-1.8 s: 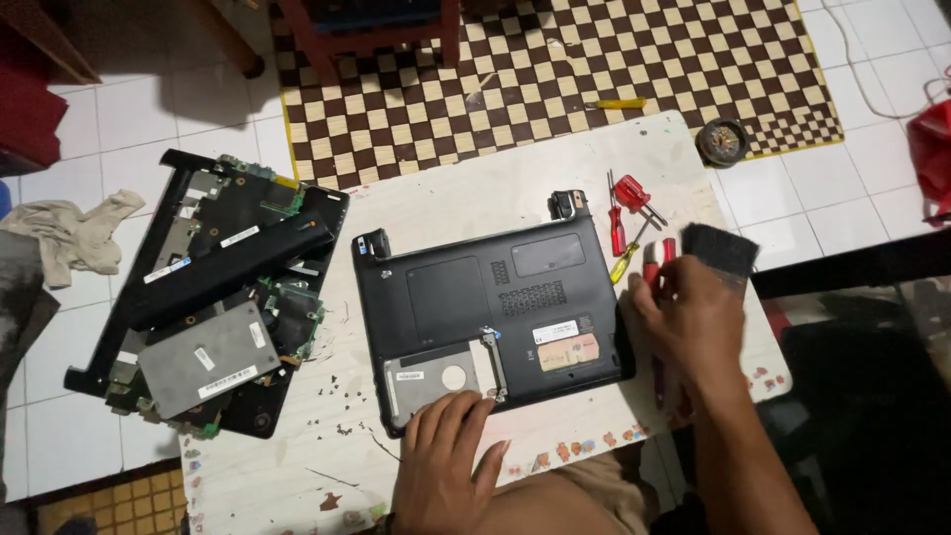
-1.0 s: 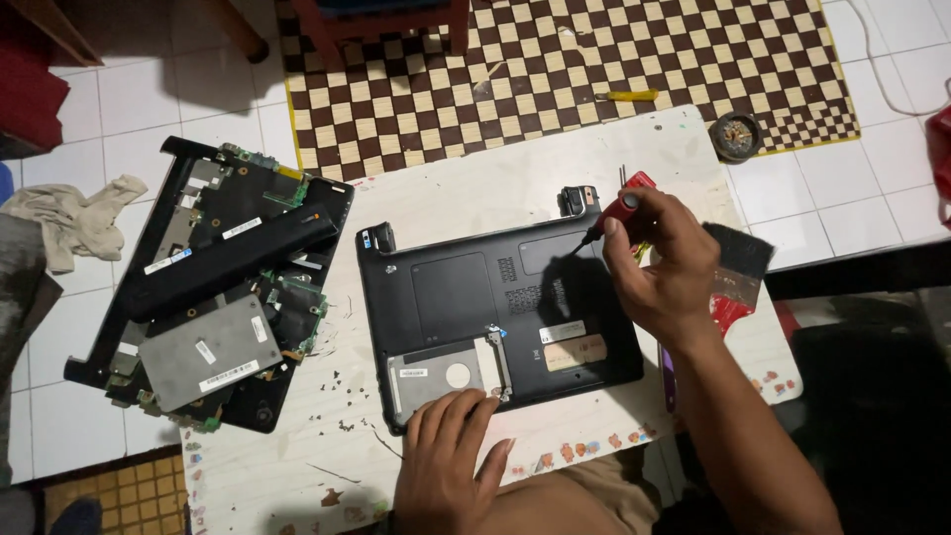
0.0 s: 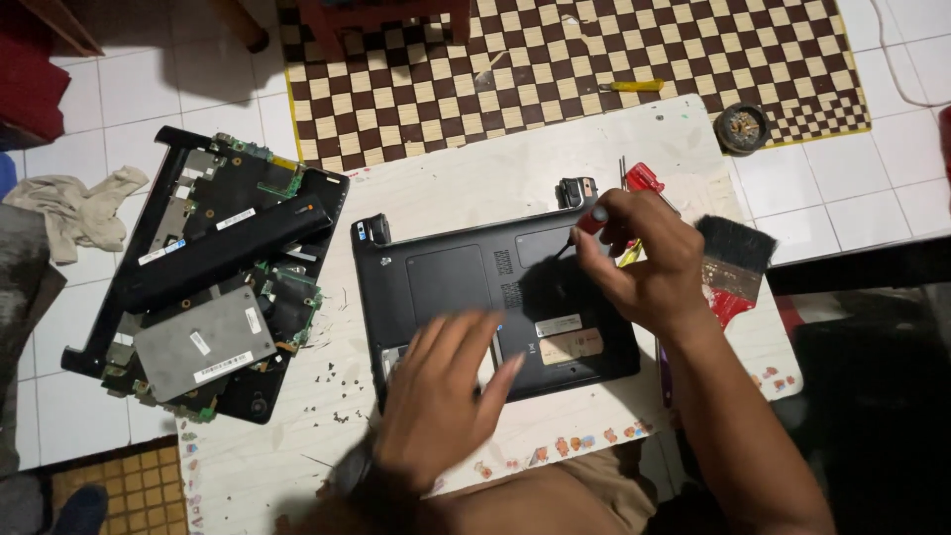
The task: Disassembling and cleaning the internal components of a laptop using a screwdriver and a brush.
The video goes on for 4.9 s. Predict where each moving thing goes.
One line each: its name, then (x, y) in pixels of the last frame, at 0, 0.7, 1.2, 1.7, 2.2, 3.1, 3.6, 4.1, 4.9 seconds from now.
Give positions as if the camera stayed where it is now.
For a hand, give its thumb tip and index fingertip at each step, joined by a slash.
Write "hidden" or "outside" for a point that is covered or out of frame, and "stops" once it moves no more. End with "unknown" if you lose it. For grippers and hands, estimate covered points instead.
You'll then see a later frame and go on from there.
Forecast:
red and black handled screwdriver: (588, 224) (578, 227) (580, 227) (575, 228) (579, 228) (575, 230) stops
left hand: (519, 358)/(502, 319) (555, 252)/(552, 261) (566, 249)/(565, 255) (565, 252)/(549, 254) (567, 252)/(567, 248) (574, 254)/(574, 248) stops
right hand: (579, 230)/(590, 216) (564, 227)/(582, 216) (577, 227)/(569, 208) (566, 243)/(578, 203) (576, 243)/(578, 210) (579, 239)/(566, 220) (585, 237)/(564, 227) (584, 240)/(579, 238) (586, 241)/(588, 229)

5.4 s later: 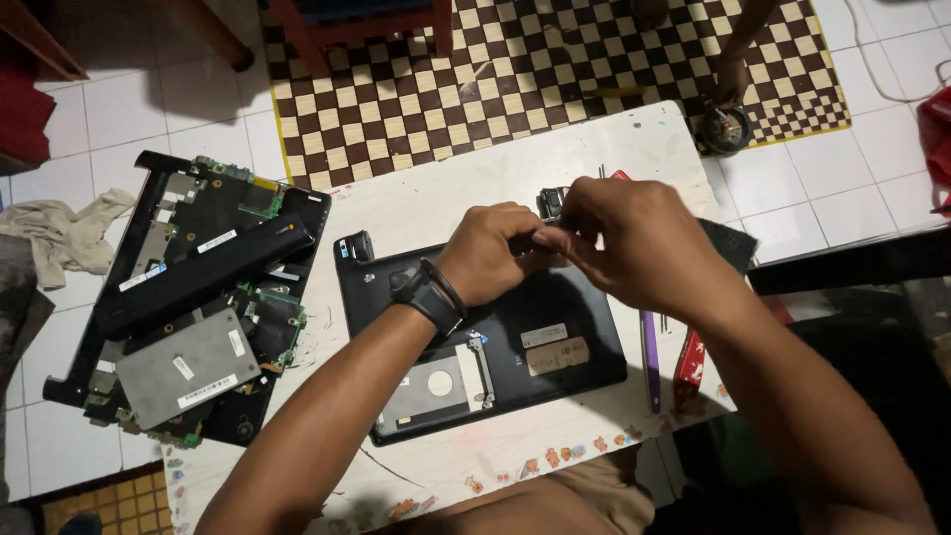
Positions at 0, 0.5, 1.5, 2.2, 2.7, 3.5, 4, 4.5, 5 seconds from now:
right hand: (557, 241)/(568, 226) (560, 254)/(582, 232) (560, 249)/(563, 239) (566, 243)/(553, 239) (564, 248)/(559, 242) (552, 255)/(550, 221) (563, 260)/(549, 236) (558, 264)/(551, 238) (565, 250)/(548, 243)

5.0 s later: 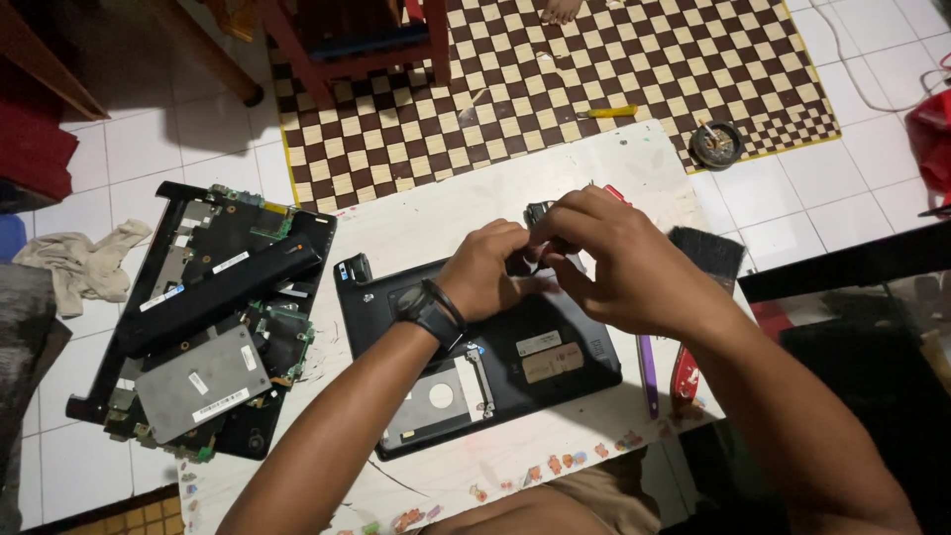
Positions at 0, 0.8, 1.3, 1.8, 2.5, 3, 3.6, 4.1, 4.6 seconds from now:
red and black handled screwdriver: (539, 250) (533, 261) (544, 258) (648, 298) (636, 337) (625, 339) (624, 332) (632, 339) (622, 319)
purple and white toothbrush: (648, 358) (648, 358) (648, 358) (648, 358) (648, 358) (648, 358) (648, 358) (648, 358) (637, 316)
left hand: (556, 282)/(534, 263) (515, 292)/(501, 276) (511, 275)/(502, 278) (510, 286)/(508, 268) (512, 277)/(511, 254) (526, 286)/(516, 259) (502, 287)/(516, 278) (506, 282)/(519, 274) (511, 288)/(522, 272)
right hand: (554, 259)/(537, 253) (539, 251)/(532, 244) (558, 273)/(541, 259) (673, 309)/(679, 290) (632, 369)/(647, 349) (617, 370)/(628, 345) (614, 369)/(626, 341) (620, 367)/(635, 346) (638, 330)/(652, 334)

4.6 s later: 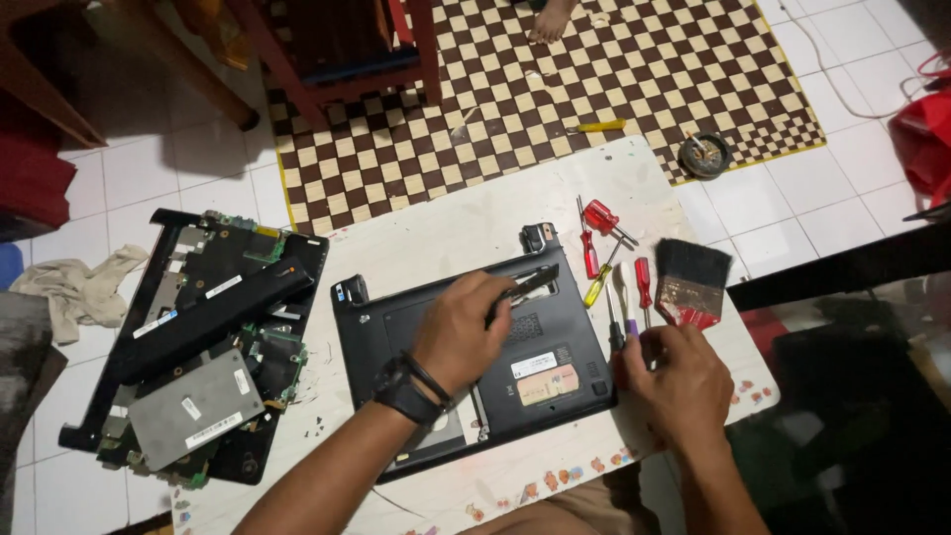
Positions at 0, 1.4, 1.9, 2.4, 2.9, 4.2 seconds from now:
purple and white toothbrush: (630, 327) (590, 340) (590, 343) (577, 360) (588, 355) (576, 358)
small laptop cover panel: (530, 282) (532, 312) (527, 310) (524, 300) stops
left hand: (505, 303)/(516, 287) (527, 328)/(530, 312) (518, 329)/(523, 310) stops
right hand: (633, 341)/(648, 344) (595, 357)/(601, 346) (594, 358)/(592, 348) (587, 378)/(583, 368) (596, 372)/(594, 362) (586, 377)/(581, 369)

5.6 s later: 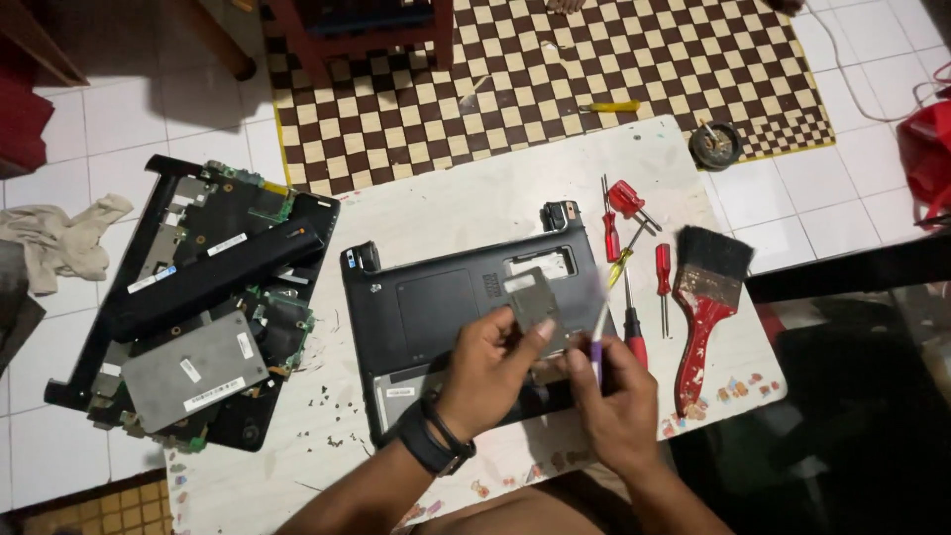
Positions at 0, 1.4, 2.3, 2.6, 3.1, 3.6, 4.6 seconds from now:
purple and white toothbrush: (597, 345) (619, 307) (563, 367) (594, 330) (594, 320) (606, 316) (612, 317)
small laptop cover panel: (535, 306) (527, 332) (510, 296) (516, 311) (516, 331) (522, 332) (278, 305)
left hand: (552, 328)/(561, 320) (532, 348)/(510, 369) (502, 303)/(509, 305) (502, 304)/(508, 309) (505, 317)/(510, 324) (513, 319)/(515, 332) (262, 318)/(268, 309)
right hand: (573, 356)/(567, 346) (628, 318)/(611, 310) (545, 381)/(534, 346) (596, 346)/(587, 322) (595, 333)/(587, 336) (604, 330)/(595, 311) (621, 328)/(624, 310)

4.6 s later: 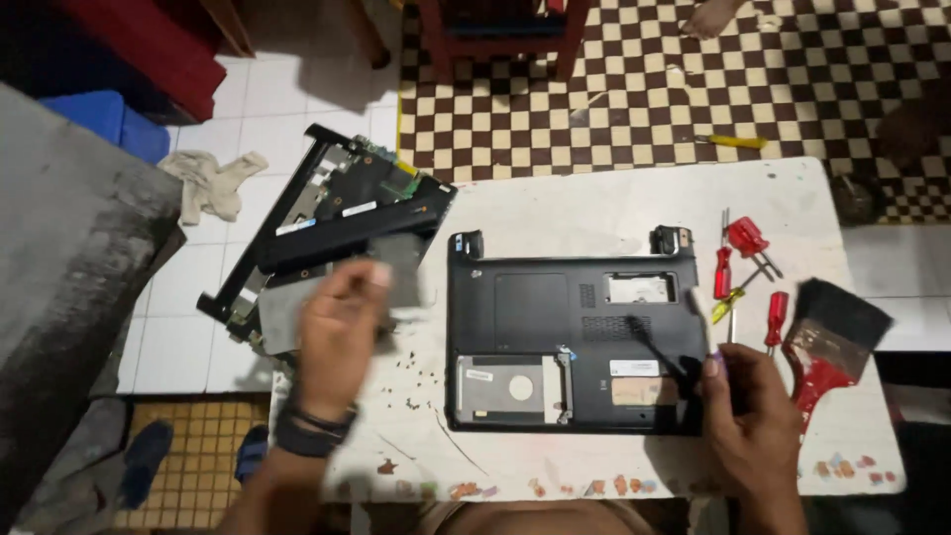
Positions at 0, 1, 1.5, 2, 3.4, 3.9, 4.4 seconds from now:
red and black handled screwdriver: (733, 330) (733, 330) (733, 330) (733, 330) (790, 358) (898, 363) (600, 320)
purple and white toothbrush: (713, 352) (738, 363) (780, 333) (756, 353) (757, 330) (757, 330) hidden
small laptop cover panel: (395, 270) (346, 293) (343, 299) (331, 306) stops
left hand: (383, 278)/(387, 272) (331, 288)/(332, 279) (338, 300)/(331, 279) (536, 432)/(531, 397) (527, 444)/(551, 421) (542, 442)/(557, 425) (468, 333)/(476, 309)
right hand: (715, 368)/(721, 350) (733, 381)/(744, 360) (769, 370)/(779, 323) (736, 370)/(753, 328) (722, 379)/(748, 397) (730, 365)/(754, 357) (625, 292)/(619, 288)

